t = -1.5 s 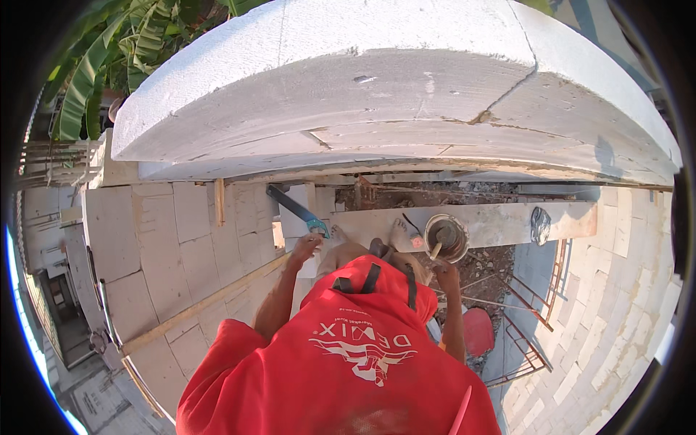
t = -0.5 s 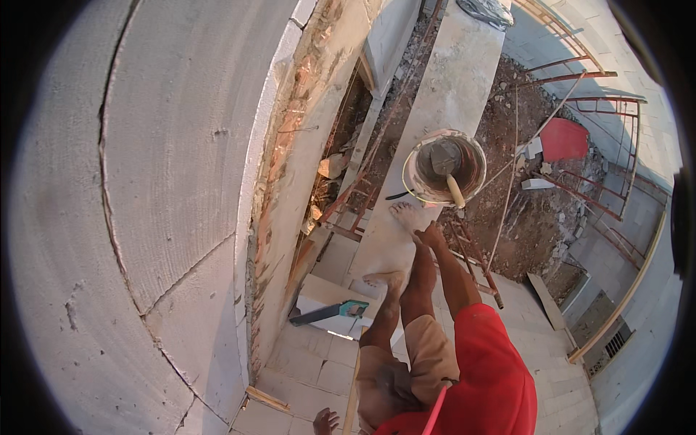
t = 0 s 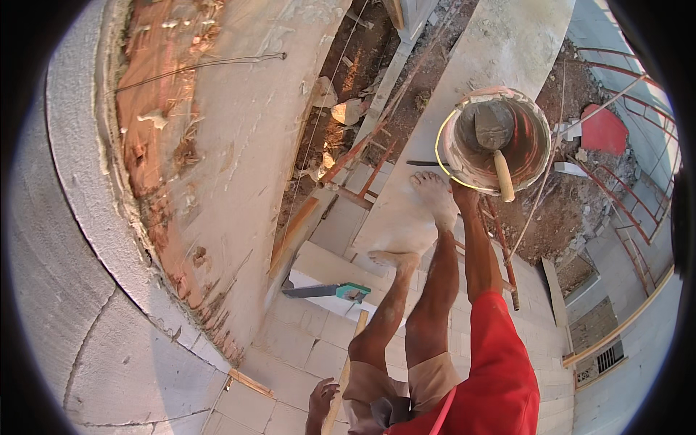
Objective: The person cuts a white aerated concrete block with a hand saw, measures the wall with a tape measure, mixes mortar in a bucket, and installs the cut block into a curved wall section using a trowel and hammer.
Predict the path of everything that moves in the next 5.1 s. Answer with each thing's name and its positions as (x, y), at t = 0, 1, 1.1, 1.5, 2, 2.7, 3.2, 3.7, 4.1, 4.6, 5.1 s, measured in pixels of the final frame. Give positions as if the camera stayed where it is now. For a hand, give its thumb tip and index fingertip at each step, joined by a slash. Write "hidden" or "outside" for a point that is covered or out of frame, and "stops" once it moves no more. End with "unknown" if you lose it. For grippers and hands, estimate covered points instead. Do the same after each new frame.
left hand: (333, 388)/(332, 380) outside outside outside (182, 429)/(180, 421) (185, 433)/(182, 427) outside outside outside (270, 406)/(270, 395) (311, 382)/(317, 373)
right hand: (446, 182)/(456, 174) outside outside outside unknown

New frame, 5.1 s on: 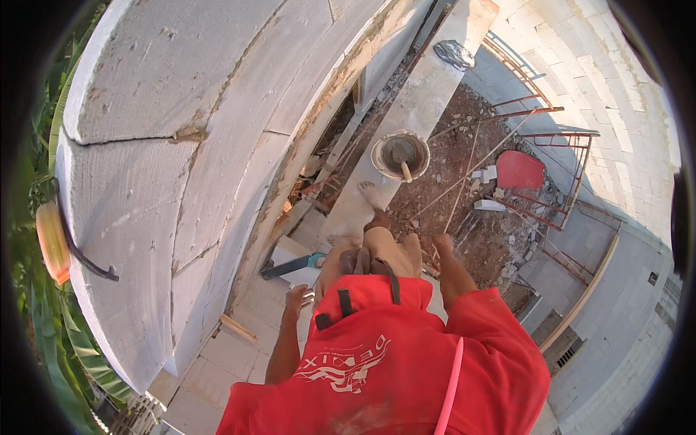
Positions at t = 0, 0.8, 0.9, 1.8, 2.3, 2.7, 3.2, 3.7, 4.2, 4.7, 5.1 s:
mortar bucket with yellow handle: (401, 157) (398, 152) (397, 149) (264, 274) (255, 383) (245, 416) (248, 423) (252, 422) (239, 430) outside outside
trowel with wooden handle: (403, 161) (404, 161) (407, 158) (293, 258) (251, 346) (246, 357) (240, 355) (243, 357) (243, 372) (262, 378) (242, 357)
left hand: (305, 285)/(307, 285) (397, 176)/(393, 181) (394, 174)/(392, 177) (292, 284)/(284, 277) (270, 359)/(263, 353) (256, 389)/(257, 387) (253, 392)/(261, 396) (255, 392)/(263, 396) (254, 402)/(263, 406) stops
right hand: (424, 231)/(430, 237) (403, 171)/(411, 167) (409, 168)/(415, 162) (313, 259)/(307, 254) (270, 329)/(260, 333) (250, 339)/(248, 345) (254, 341)/(244, 346) (255, 347)/(244, 352) (255, 360)/(246, 362) (268, 366)/(261, 363) (256, 349)/(246, 344)

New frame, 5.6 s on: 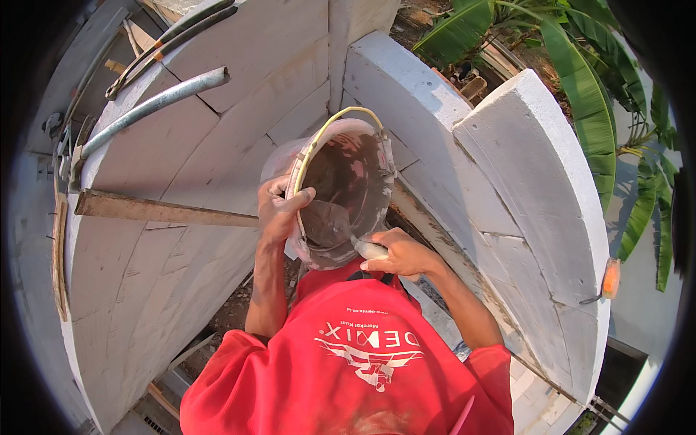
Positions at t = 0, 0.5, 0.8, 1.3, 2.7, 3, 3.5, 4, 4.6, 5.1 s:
mortar bucket with yellow handle: (339, 194) (323, 188) (315, 189) (311, 197) (321, 193) (327, 193) (324, 186) (316, 183) (315, 188) (306, 190)
trowel with wooden handle: (348, 235) (341, 220) (335, 226) (336, 231) (369, 211) (351, 211) (358, 229) (403, 164) (444, 146) (454, 161)
left hand: (310, 191)/(297, 201) (280, 181)/(271, 186) (269, 177)/(270, 169) (255, 185)/(253, 184) (275, 194)/(262, 199) (294, 194)/(285, 197) (280, 188)/(270, 193) (275, 189)/(269, 191) (273, 195)/(271, 197) (267, 201)/(267, 197)
right hand: (365, 268)/(366, 241) (355, 258)/(358, 234) (341, 262)/(344, 239) (342, 266)/(343, 247) (380, 239)/(382, 220) (360, 237)/(362, 229) (375, 259)/(378, 248) (397, 191)/(399, 192) (453, 155)/(444, 158) (469, 181)/(455, 181)

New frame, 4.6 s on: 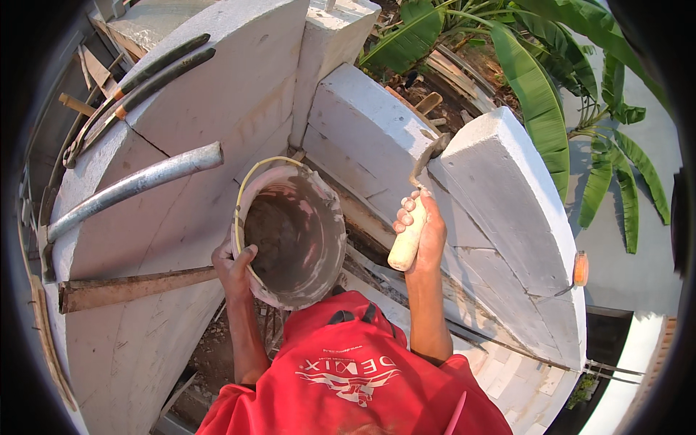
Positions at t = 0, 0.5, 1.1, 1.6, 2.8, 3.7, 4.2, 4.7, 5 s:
mortar bucket with yellow handle: (290, 236) (281, 239) (276, 243) (294, 248) (291, 236) (278, 238) (302, 240) (289, 216) (289, 215)
trowel with wooden handle: (418, 185) (432, 204) (403, 251) (315, 253) (462, 211) (350, 254) (314, 250) (332, 253) (413, 156)
left hand: (250, 250)/(247, 251) (244, 256)/(243, 252) (242, 258)/(237, 265) (267, 251)/(252, 262) (248, 245)/(240, 254) (244, 245)/(235, 255) (267, 242)/(252, 250) (240, 223)/(233, 233) (243, 223)/(235, 232)
right hand: (427, 193)/(418, 197) (448, 222)/(434, 222) (417, 284)/(409, 278) (327, 282)/(325, 268) (470, 233)/(455, 226) (374, 270)/(368, 259) (325, 272)/(325, 266) (360, 282)/(357, 271) (412, 212)/(409, 189)

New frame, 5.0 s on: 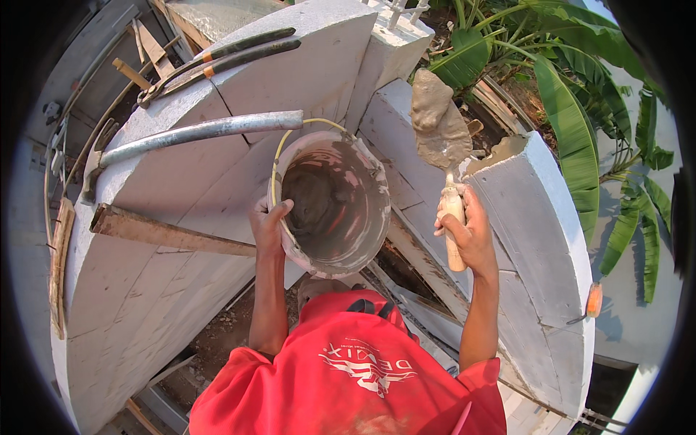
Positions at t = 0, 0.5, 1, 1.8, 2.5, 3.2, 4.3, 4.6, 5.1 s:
mortar bucket with yellow handle: (331, 203) (323, 217) (315, 218) (319, 217) (327, 226) (329, 215) (308, 217) (318, 217) (335, 229)
trowel with wooden handle: (448, 165) (435, 156) (437, 150) (435, 159) (332, 253) (449, 195) (408, 242) (335, 225) (355, 230)
left hand: (287, 202)/(278, 209) (283, 216)/(275, 224) (275, 218)/(267, 226) (279, 215)/(272, 220) (297, 223)/(276, 231) (286, 210)/(273, 220) (271, 215)/(261, 226) (285, 215)/(270, 225) (301, 236)/(279, 238)
right hand: (442, 214)/(442, 194) (438, 158)/(428, 163) (433, 141)/(431, 151) (408, 197)/(425, 188) (331, 277)/(336, 268) (424, 223)/(428, 213) (388, 265)/(397, 254) (350, 268)/(351, 247) (360, 276)/(361, 266)

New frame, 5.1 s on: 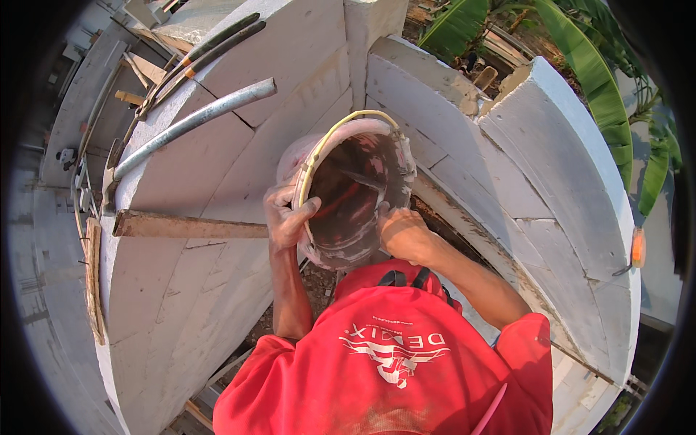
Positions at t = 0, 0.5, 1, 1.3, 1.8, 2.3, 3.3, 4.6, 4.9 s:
mortar bucket with yellow handle: (350, 192) (347, 183) (334, 180) (325, 193) (329, 225) (338, 214) (344, 202) (328, 220) (332, 215)
trowel with wooden handle: (377, 194) (353, 239) (373, 227) (394, 167) (353, 48) (390, 74) (364, 252) (378, 61) (396, 65)
left hand: (316, 206)/(295, 212) (299, 199)/(283, 209) (287, 188)/(281, 192) (284, 204)/(279, 207) (294, 233)/(289, 236) (298, 225)/(292, 229) (299, 205)/(287, 218) (290, 230)/(285, 238) (293, 227)/(287, 236)
right hand: (390, 241)/(389, 231) (368, 256)/(362, 258) (394, 251)/(374, 251) (419, 200)/(384, 190) (317, 53)/(338, 56) (373, 80)/(363, 76) (376, 260)/(373, 268) (350, 66)/(347, 64) (401, 70)/(380, 68)

